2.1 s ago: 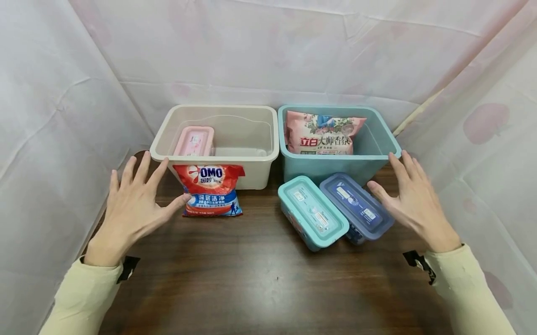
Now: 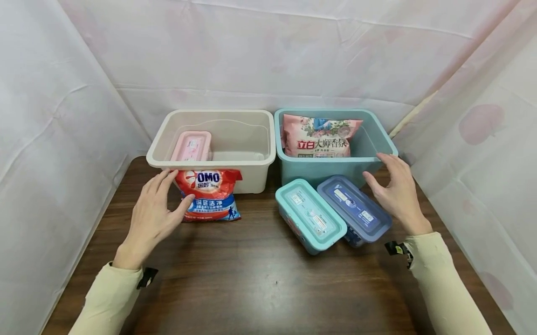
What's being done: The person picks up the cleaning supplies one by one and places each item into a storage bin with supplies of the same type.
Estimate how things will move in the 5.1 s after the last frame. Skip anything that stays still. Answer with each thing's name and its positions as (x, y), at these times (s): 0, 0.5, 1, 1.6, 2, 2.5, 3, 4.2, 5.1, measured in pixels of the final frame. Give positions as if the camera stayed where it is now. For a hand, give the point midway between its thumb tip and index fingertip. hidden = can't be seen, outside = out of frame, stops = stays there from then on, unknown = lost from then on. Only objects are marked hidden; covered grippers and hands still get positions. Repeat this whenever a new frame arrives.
left hand: (181, 186) (180, 182) (177, 178) (177, 181) (174, 178) (182, 184) (184, 183) (186, 187) (184, 190)

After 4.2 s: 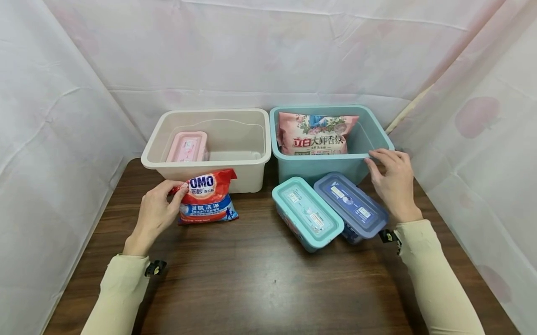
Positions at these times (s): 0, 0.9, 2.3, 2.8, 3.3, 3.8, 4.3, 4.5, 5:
red and blue OMO detergent bag: (206, 196) (206, 202) (210, 193) (215, 187) (226, 176) (235, 163) (246, 149) (250, 142) (262, 136)
left hand: (181, 189) (180, 191) (182, 179) (189, 169) (200, 157) (210, 142) (222, 124) (228, 118) (242, 109)

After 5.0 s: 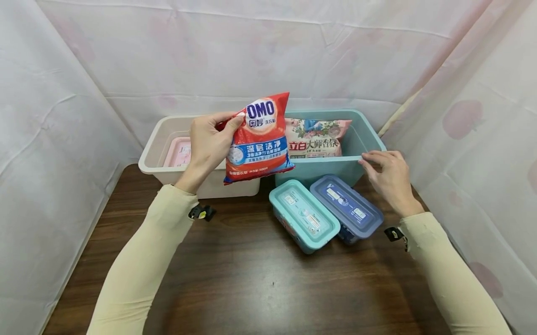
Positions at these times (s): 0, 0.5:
red and blue OMO detergent bag: (259, 140) (276, 127)
left hand: (240, 113) (261, 101)

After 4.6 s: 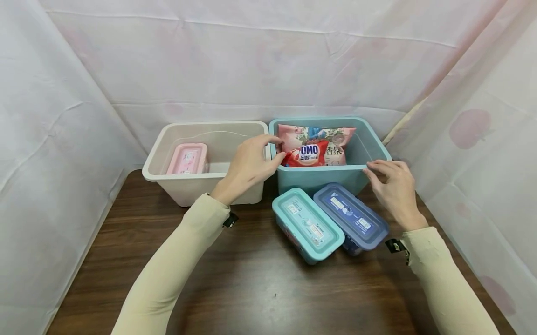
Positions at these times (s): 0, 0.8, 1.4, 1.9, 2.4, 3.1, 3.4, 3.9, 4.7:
left hand: (282, 147) (247, 159) (209, 169) (186, 174) (184, 178) stops
right hand: (368, 168) (368, 168) (368, 168) (368, 168) (367, 175) (345, 203) (347, 204) (344, 205) (353, 207)

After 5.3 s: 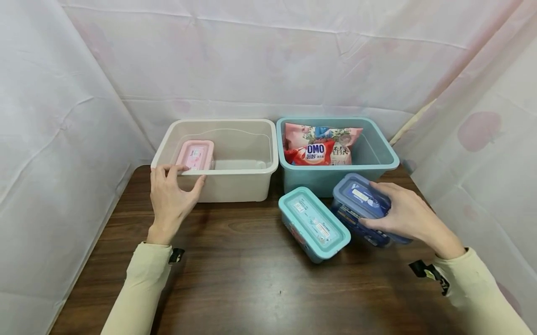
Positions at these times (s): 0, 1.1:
dark blue lidded laundry pod box: (370, 210) (361, 188)
right hand: (366, 202) (357, 175)

